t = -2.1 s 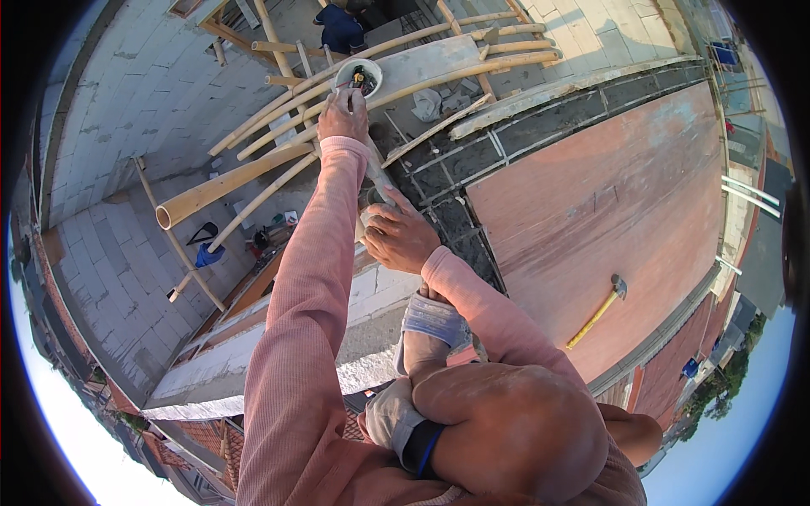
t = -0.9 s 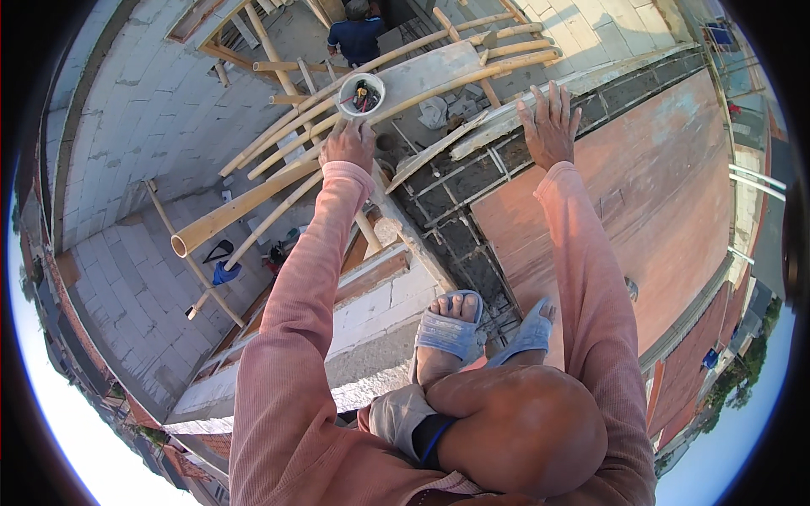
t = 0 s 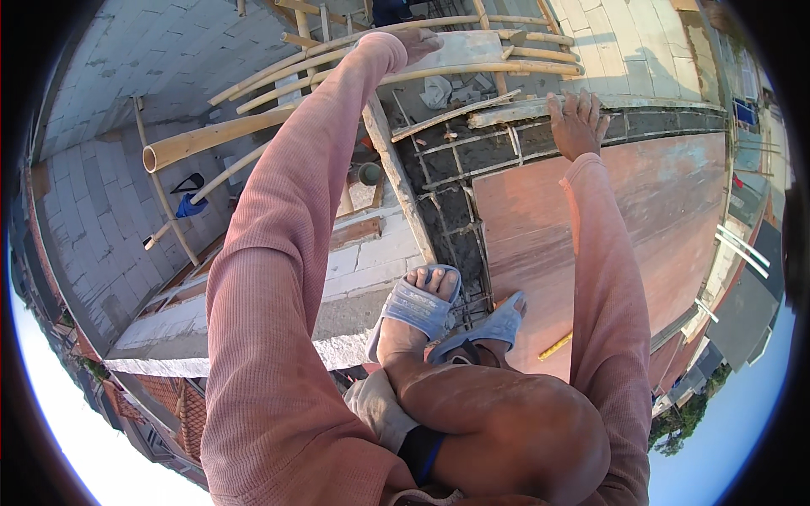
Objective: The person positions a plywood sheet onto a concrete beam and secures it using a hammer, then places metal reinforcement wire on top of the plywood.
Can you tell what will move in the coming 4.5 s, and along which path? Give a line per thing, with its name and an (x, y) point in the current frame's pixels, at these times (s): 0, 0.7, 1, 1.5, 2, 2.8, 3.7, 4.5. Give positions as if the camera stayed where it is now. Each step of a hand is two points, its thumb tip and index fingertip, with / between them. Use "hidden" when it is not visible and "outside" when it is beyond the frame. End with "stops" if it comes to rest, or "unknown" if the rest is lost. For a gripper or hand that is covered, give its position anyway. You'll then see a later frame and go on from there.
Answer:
left hand: (434, 51)/(426, 38) (374, 94)/(348, 85) (373, 98)/(351, 88) (373, 97)/(351, 89) (366, 101)/(347, 92) stops
right hand: (552, 101)/(569, 92) (544, 87)/(598, 57) (533, 61)/(574, 17) (499, 80)/(474, 75) (481, 39)/(495, 51) (615, 162)/(620, 142) (607, 165)/(620, 140) (606, 167)/(622, 143)

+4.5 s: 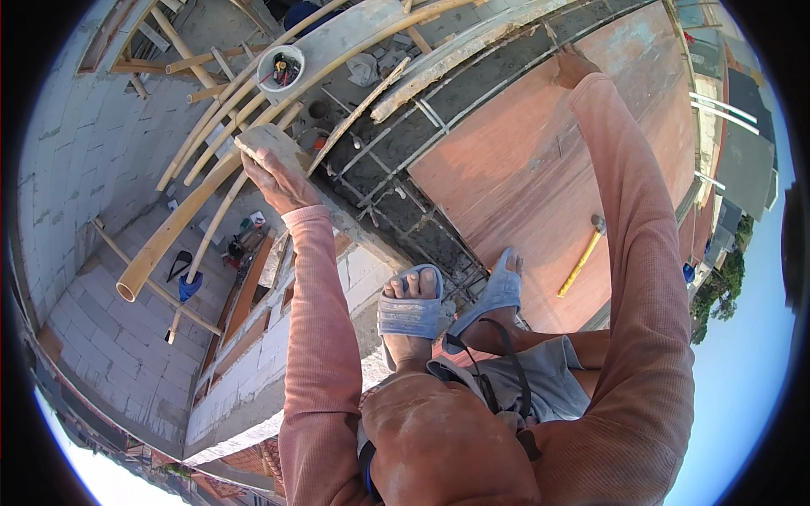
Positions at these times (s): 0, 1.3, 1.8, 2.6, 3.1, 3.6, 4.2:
flat whitish broken board piece: hidden hidden hidden outside outside outside (162, 39)
left hand: (261, 152)/(247, 148) (259, 151)/(249, 141) (197, 213)/(203, 199) (169, 203)/(191, 177) (159, 161)/(186, 136) (99, 184)/(152, 145) (171, 64)/(212, 47)
right hand: (552, 83)/(559, 51) (429, 54)/(429, 32) (377, 66)/(383, 50) (422, 29)/(406, 25) (477, 40)/(453, 33) outside (250, 166)/(258, 119)

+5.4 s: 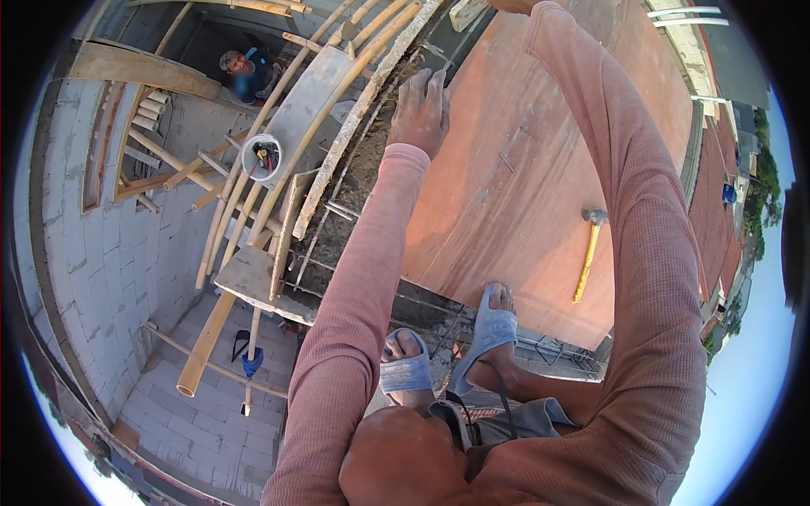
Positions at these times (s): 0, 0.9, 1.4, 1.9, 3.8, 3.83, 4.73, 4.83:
flat whitish broken board piece: (467, 13) (446, 27) (458, 19) (457, 27) (460, 39) (460, 37) hidden hidden
left hand: (446, 94)/(442, 73) (450, 17)/(420, 2) (448, 26)/(440, 7) (448, 18)/(440, 13) (467, 42)/(455, 39) (467, 40)/(455, 37) (476, 25)/(462, 22) (467, 24)/(447, 17)
right hand: outside (511, 48)/(503, 33) (484, 58)/(470, 50) (474, 57)/(466, 48) (478, 58)/(483, 48) (475, 55)/(482, 45) (478, 57)/(477, 46) (474, 54)/(474, 43)

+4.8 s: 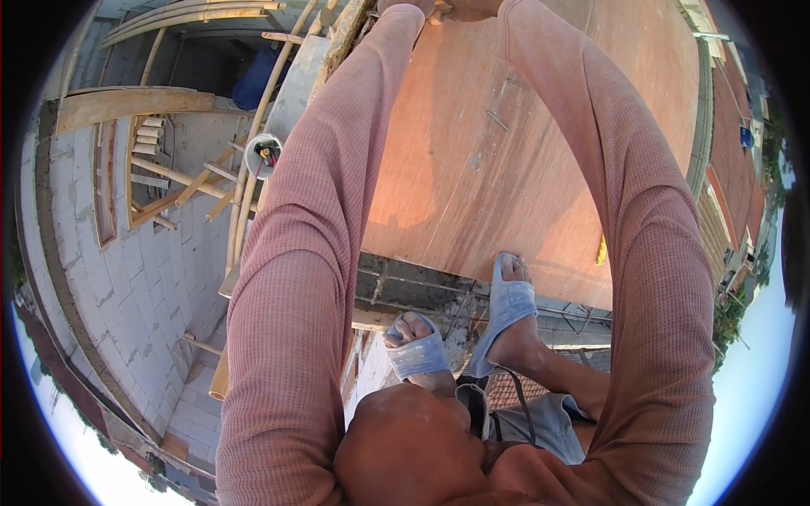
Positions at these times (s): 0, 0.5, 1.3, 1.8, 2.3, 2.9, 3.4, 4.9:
left hand: outside outside outside outside outside (437, 8)/(428, 3) outside (436, 9)/(430, 11)
right hand: (449, 16)/(448, 6) (454, 20)/(451, 13) (458, 15)/(458, 9) (456, 17)/(465, 12) (460, 16)/(456, 7) (441, 81)/(437, 44) (392, 135)/(378, 90) (468, 49)/(488, 23)

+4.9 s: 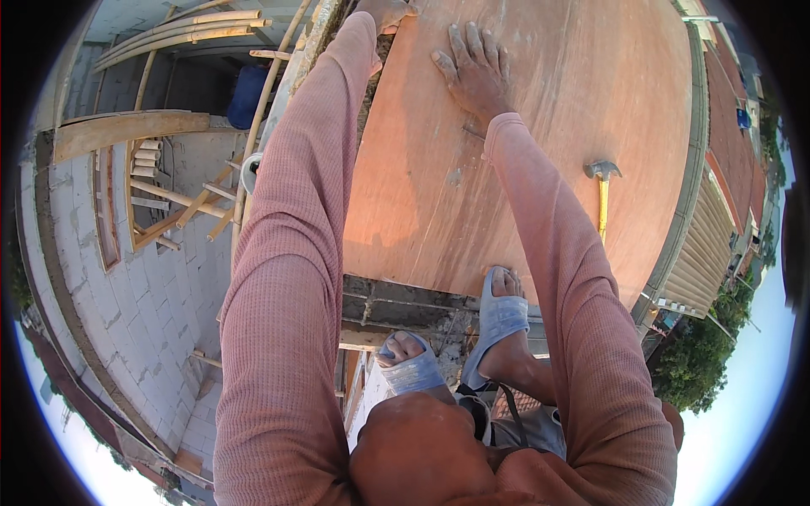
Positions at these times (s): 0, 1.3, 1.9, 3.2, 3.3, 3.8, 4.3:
left hand: (405, 16)/(399, 18) (426, 1)/outside outside (231, 305)/(226, 288) (234, 307)/(225, 292) (242, 298)/(226, 290) (245, 297)/(232, 291)
right hand: (438, 58)/(456, 26) (465, 61)/(471, 25) (468, 61)/(475, 32) (451, 76)/(465, 37) (449, 80)/(462, 41) (440, 71)/(450, 36) (438, 66)/(450, 30)

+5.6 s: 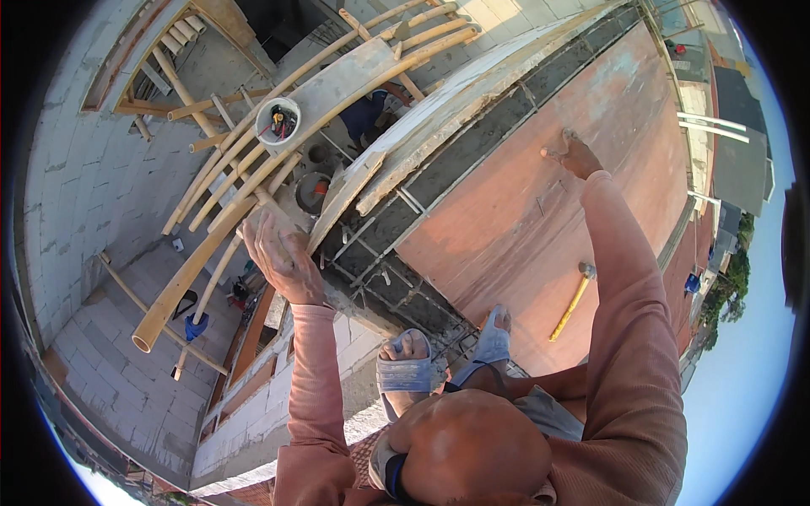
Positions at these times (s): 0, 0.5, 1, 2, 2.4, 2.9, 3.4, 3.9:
flat grey rectangular board piece: hidden hidden hidden hidden (135, 132) (135, 132) (135, 132) (187, 186)
left hand: (284, 235)/(271, 216) (282, 230)/(266, 220) (280, 230)/(273, 220) (287, 228)/(280, 216) (279, 228)/(275, 211) (278, 234)/(263, 212) (206, 225)/(202, 194) (134, 174)/(185, 138)
right hand: (543, 152)/(567, 129) (535, 153)/(560, 128) (536, 153)/(560, 128) (561, 126)/(571, 115) (465, 76)/(440, 63) (461, 113)/(433, 108) (518, 117)/(482, 100) (260, 88)/(249, 53)

